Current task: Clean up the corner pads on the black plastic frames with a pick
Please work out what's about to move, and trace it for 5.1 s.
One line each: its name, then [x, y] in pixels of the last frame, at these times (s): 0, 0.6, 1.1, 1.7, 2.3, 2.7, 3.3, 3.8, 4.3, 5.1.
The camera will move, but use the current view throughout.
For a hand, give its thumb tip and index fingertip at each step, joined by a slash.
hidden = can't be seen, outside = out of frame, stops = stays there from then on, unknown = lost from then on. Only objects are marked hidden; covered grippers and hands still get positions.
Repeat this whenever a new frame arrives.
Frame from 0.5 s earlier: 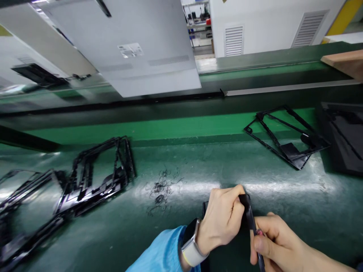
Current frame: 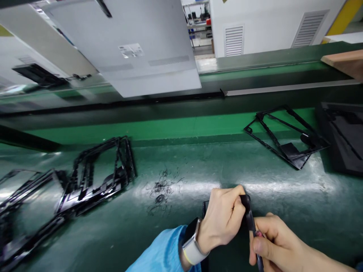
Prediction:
black plastic frame: [234, 247] [257, 240] [281, 236] [281, 236] [281, 232] [282, 233] [281, 233] stops
thin pink-handled metal pick: [260, 235] [292, 210] [321, 188] [260, 192] [257, 194] stops
left hand: [240, 197]/[237, 212] [236, 191]/[232, 206] [236, 190]/[227, 203] [243, 212]/[236, 191] [241, 208]/[235, 191] [241, 208]/[234, 192] stops
right hand: [251, 241]/[253, 261] [249, 207]/[266, 222] [312, 175]/[298, 197] [243, 192]/[244, 196] [245, 192]/[242, 197] [247, 191]/[244, 197] [247, 191]/[244, 197] [248, 191]/[245, 198] [249, 192]/[244, 198] [247, 193]/[244, 201]

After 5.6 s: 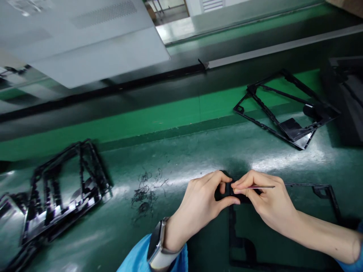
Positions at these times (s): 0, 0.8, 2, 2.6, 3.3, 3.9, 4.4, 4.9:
black plastic frame: [286, 227] [286, 227] [287, 228] [286, 228] [243, 216] hidden hidden hidden
thin pink-handled metal pick: [254, 187] [254, 187] [255, 188] [261, 186] [309, 208] hidden hidden hidden
left hand: [238, 199]/[228, 186] [237, 200]/[228, 186] [237, 200]/[228, 186] [236, 196]/[230, 186] [237, 183]/[236, 179] unknown
right hand: [243, 184]/[240, 195] [244, 183]/[239, 194] [246, 186]/[241, 197] [242, 187]/[240, 192] [244, 177]/[246, 174] unknown

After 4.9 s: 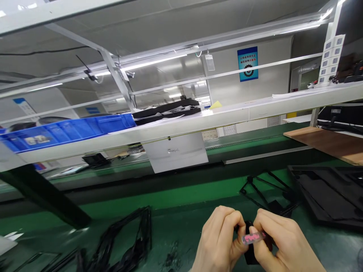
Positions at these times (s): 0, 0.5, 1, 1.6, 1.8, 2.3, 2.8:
black plastic frame: [250, 255] [250, 257] [251, 259] [250, 263] stops
thin pink-handled metal pick: [252, 237] [263, 232] [261, 239] [259, 237] [262, 239] [262, 242] [264, 242]
left hand: [241, 223]/[242, 233] [234, 220]/[233, 232] [240, 226]/[247, 228] [242, 225]/[241, 247] [243, 224]/[243, 246] [242, 223]/[241, 246] [243, 223]/[240, 247]
right hand: [257, 229]/[266, 248] [253, 223]/[270, 244] [253, 228]/[268, 249] [251, 228]/[266, 248] stops

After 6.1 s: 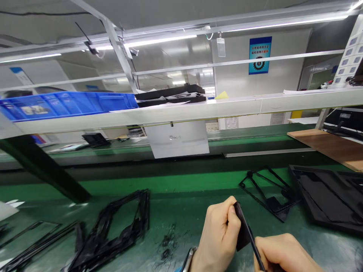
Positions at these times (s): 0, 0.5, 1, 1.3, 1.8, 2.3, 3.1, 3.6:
black plastic frame: [239, 253] [248, 257] outside outside [254, 270] stops
thin pink-handled metal pick: hidden hidden [275, 217] [272, 231] [270, 235] stops
left hand: [233, 203]/[232, 227] [241, 211]/[249, 219] [252, 237]/[258, 240] [247, 238]/[253, 239] [248, 235]/[253, 239] stops

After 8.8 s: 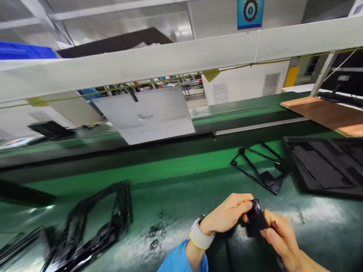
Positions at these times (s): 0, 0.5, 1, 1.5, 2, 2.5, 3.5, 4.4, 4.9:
black plastic frame: [252, 248] [250, 250] [247, 253] [247, 254] [248, 253] [266, 259] [260, 262] [235, 256] [234, 248]
thin pink-handled metal pick: [274, 225] [272, 232] [274, 233] [275, 234] [277, 235] hidden hidden [261, 203] [259, 209]
left hand: [254, 204]/[246, 215] [256, 204]/[243, 218] [255, 209]/[243, 221] [252, 208]/[249, 221] [248, 199]/[243, 213] [255, 201]/[249, 218] [254, 208]/[251, 222] [237, 208]/[242, 210] [236, 207]/[238, 212]
right hand: [268, 227]/[269, 239] [266, 236]/[271, 244] [267, 254]/[267, 252] [269, 258]/[266, 252] [265, 236]/[257, 229] [273, 229]/[267, 215] [269, 234]/[268, 230] [252, 203]/[250, 209] [249, 207]/[252, 212]

